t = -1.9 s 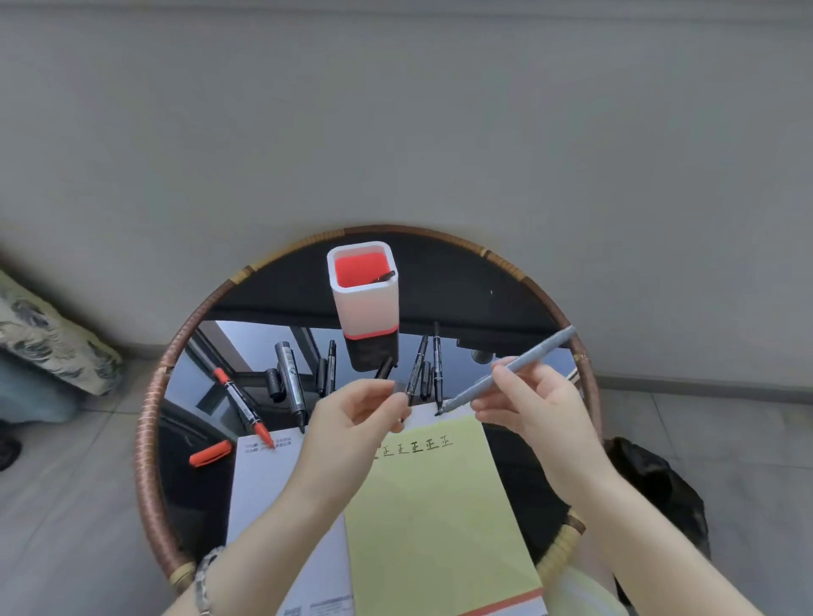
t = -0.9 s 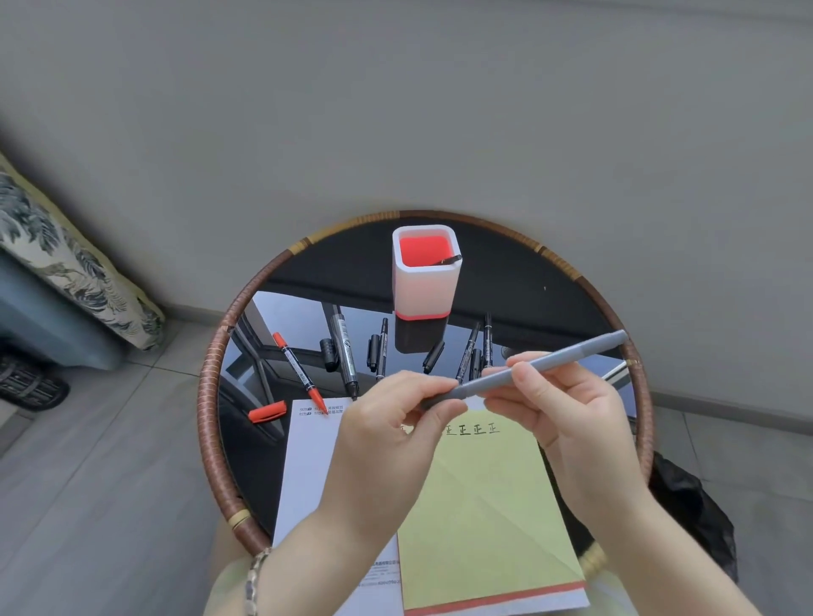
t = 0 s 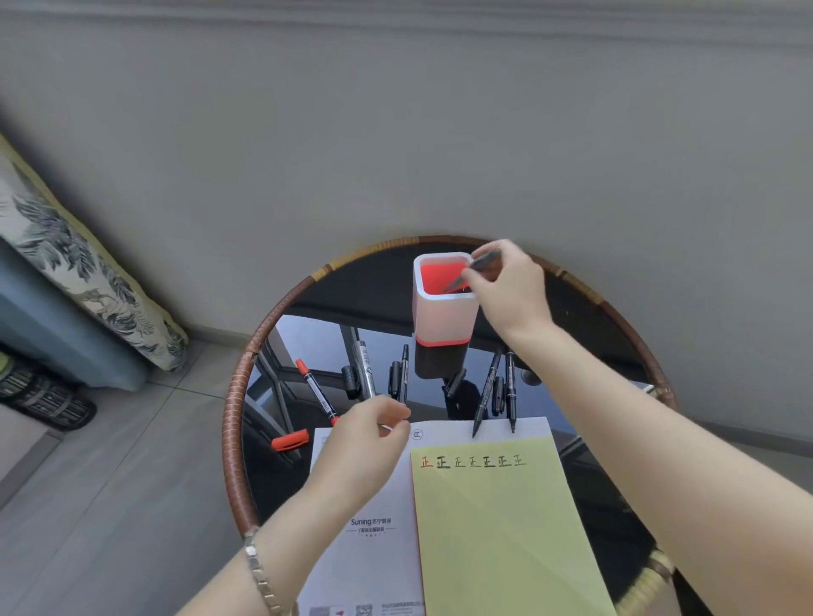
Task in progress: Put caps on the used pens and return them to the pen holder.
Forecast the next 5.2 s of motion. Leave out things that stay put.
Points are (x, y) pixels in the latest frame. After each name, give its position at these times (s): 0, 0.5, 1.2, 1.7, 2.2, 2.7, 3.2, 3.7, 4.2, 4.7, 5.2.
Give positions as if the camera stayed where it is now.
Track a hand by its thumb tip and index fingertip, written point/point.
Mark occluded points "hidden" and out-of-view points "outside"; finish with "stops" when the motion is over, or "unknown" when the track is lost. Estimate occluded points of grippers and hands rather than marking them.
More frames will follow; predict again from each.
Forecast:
slim black marker: (511, 387) (511, 382) (619, 438) (632, 390) (586, 410) (596, 429) (547, 265) (473, 285) stops
slim black marker cap: (498, 395) (498, 395) (498, 399) (498, 403) (479, 436) (497, 446) (491, 269) hidden hidden hidden hidden
slim black marker: (486, 392) (486, 392) (486, 392) (486, 392) (486, 392) (486, 392) (486, 392) (486, 392) (538, 402) (591, 404) (571, 398)
slim black marker cap: (455, 382) (455, 382) (455, 382) (455, 382) (455, 382) (455, 382) (455, 382) (455, 382) (454, 383) (467, 401) (457, 425)
left hand: (404, 412)/(415, 402) (427, 418)/(439, 412) (517, 387)/(507, 380) (511, 402)/(520, 395) (502, 436)/(516, 427) (526, 450)/(544, 449) (425, 411)/(434, 396) (428, 416)/(440, 409) (457, 383)/(450, 361) (478, 400)/(485, 390) (474, 432)/(472, 418)
right hand: (468, 263)/(471, 251) (511, 376)/(518, 362) (599, 425)/(601, 437) (620, 377)/(613, 378) (568, 406)/(560, 405) (591, 442)/(547, 423) (553, 264)/(557, 259) (518, 321)/(520, 305) (525, 395)/(524, 393) (572, 394)/(578, 391) (559, 392)/(563, 386)

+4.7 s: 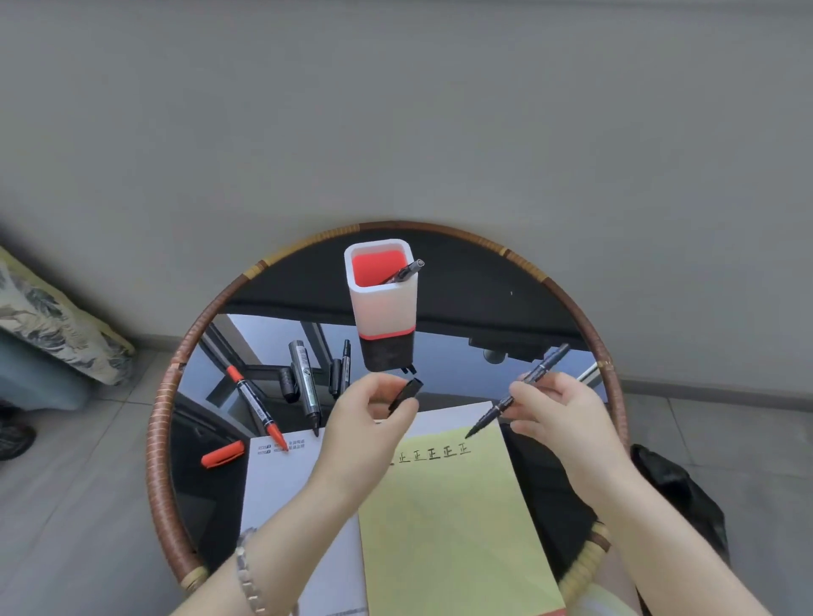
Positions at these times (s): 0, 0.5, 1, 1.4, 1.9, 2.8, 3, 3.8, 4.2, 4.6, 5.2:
slim black marker: (517, 391) (482, 392) (479, 399) (459, 431) (471, 434) (397, 270) (397, 270) hidden hidden hidden hidden
slim black marker cap: (405, 395) (389, 424) (395, 431) (403, 438) (402, 443) hidden hidden hidden hidden hidden hidden
slim black marker: (346, 367) (346, 367) (346, 367) (346, 367) (346, 367) (346, 367) (346, 367) (450, 383) (479, 376) (480, 390) (449, 430)
slim black marker cap: (335, 377) (335, 377) (335, 377) (335, 377) (335, 377) (335, 377) (335, 377) (360, 382) (365, 422) (377, 437) (393, 446)
left hand: (412, 394)/(417, 384) (402, 431)/(397, 418) (409, 440)/(406, 424) (418, 443)/(426, 425) (402, 442)/(406, 432) (313, 373)/(321, 356) (305, 364)/(312, 347) (358, 378)/(357, 371) (369, 426)/(378, 419) (388, 436)/(399, 425) (412, 443)/(420, 444)
right hand: (507, 379)/(512, 376) (484, 382)/(486, 376) (482, 381)/(477, 386) (478, 440)/(459, 418) (455, 420)/(439, 426) (400, 332)/(401, 319) (348, 389)/(362, 367) (441, 387)/(442, 370) (465, 376)/(470, 367) (462, 389)/(466, 380) (435, 423)/(426, 432)

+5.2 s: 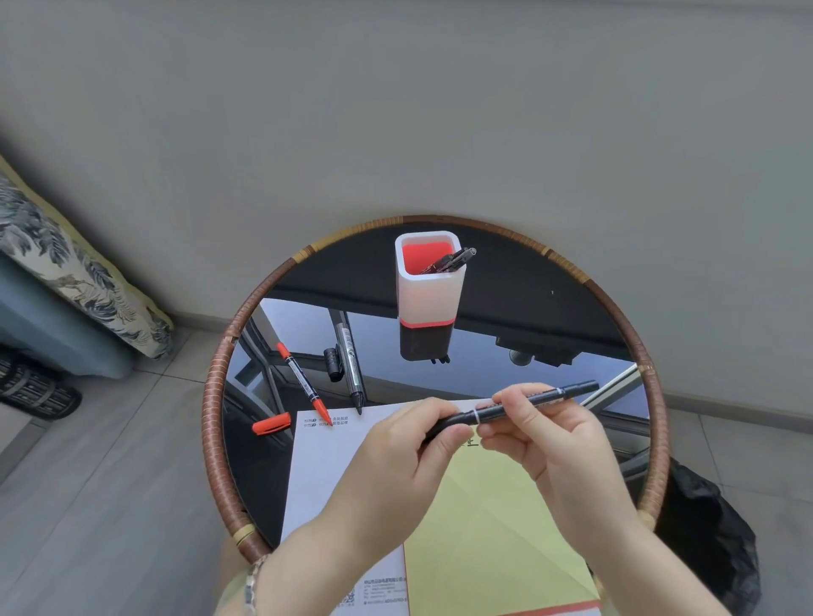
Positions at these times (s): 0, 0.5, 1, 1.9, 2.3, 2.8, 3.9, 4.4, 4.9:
slim black marker: (521, 404) (478, 408) (454, 246) (453, 261) (453, 261) hidden hidden hidden hidden
slim black marker cap: (448, 423) (424, 426) (427, 262) hidden hidden hidden hidden hidden hidden
red marker: (305, 384) (305, 384) (305, 384) (305, 384) (292, 383) (452, 382) (504, 409) (503, 431) (501, 399)
red marker cap: (272, 424) (272, 424) (272, 424) (272, 424) (285, 424) (342, 408) (417, 438) (434, 441) (436, 324)
left hand: (471, 419)/(475, 423) (418, 413)/(419, 404) (329, 446)/(300, 422) (292, 439)/(290, 400) (270, 427)/(275, 405) (340, 405)/(345, 393) (442, 442)/(445, 427) (454, 442)/(459, 453) (451, 415)/(453, 446)
right hand: (506, 396)/(488, 409) (452, 403)/(444, 411) (460, 225)/(451, 225) (330, 376)/(323, 373) (309, 387)/(309, 379) (429, 386)/(424, 381) (480, 416)/(481, 397) (514, 422)/(472, 427) (487, 378)/(466, 402)

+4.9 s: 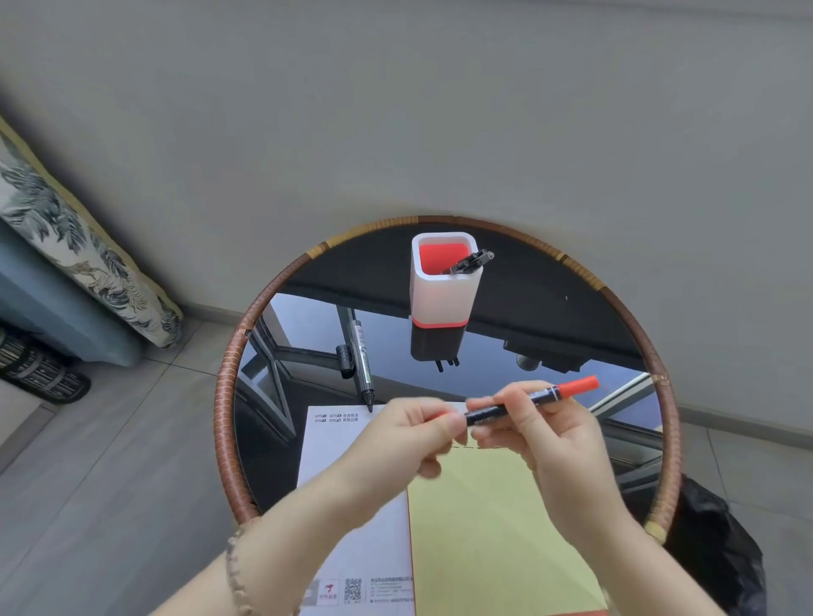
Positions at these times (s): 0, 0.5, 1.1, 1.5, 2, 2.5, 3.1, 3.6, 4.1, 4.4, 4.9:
red marker: (521, 403) (489, 214) (432, 250) stops
red marker cap: (452, 322) (456, 219) hidden hidden hidden hidden hidden hidden hidden hidden hidden
thick silver marker: (361, 363) (361, 363) (361, 363) (367, 351) (494, 365) (577, 390) (545, 418) (562, 397) (566, 284) (479, 225) (457, 245)
thick black marker cap: (346, 361) (346, 363) (347, 366) (290, 353) (382, 386) (447, 419) (452, 430) (474, 412) (509, 262) (449, 247) hidden
left hand: (467, 416)/(469, 448) (365, 351)/(367, 334) (357, 368)/(352, 338) (296, 347)/(307, 348) (397, 384)/(391, 376) (456, 422)/(465, 411) (470, 436)/(483, 423) (491, 416)/(497, 431) (447, 293)/(419, 245) (463, 274)/(413, 208) (458, 275)/(435, 222)
right hand: (509, 381)/(485, 404) (485, 209)/(486, 198) (425, 343)/(413, 333) (365, 359)/(377, 342) (476, 366)/(475, 360) (571, 370)/(558, 382) (555, 377)/(513, 408) (545, 366)/(541, 397) (538, 276)/(556, 271) (480, 215)/(491, 197) (464, 238)/(463, 230)

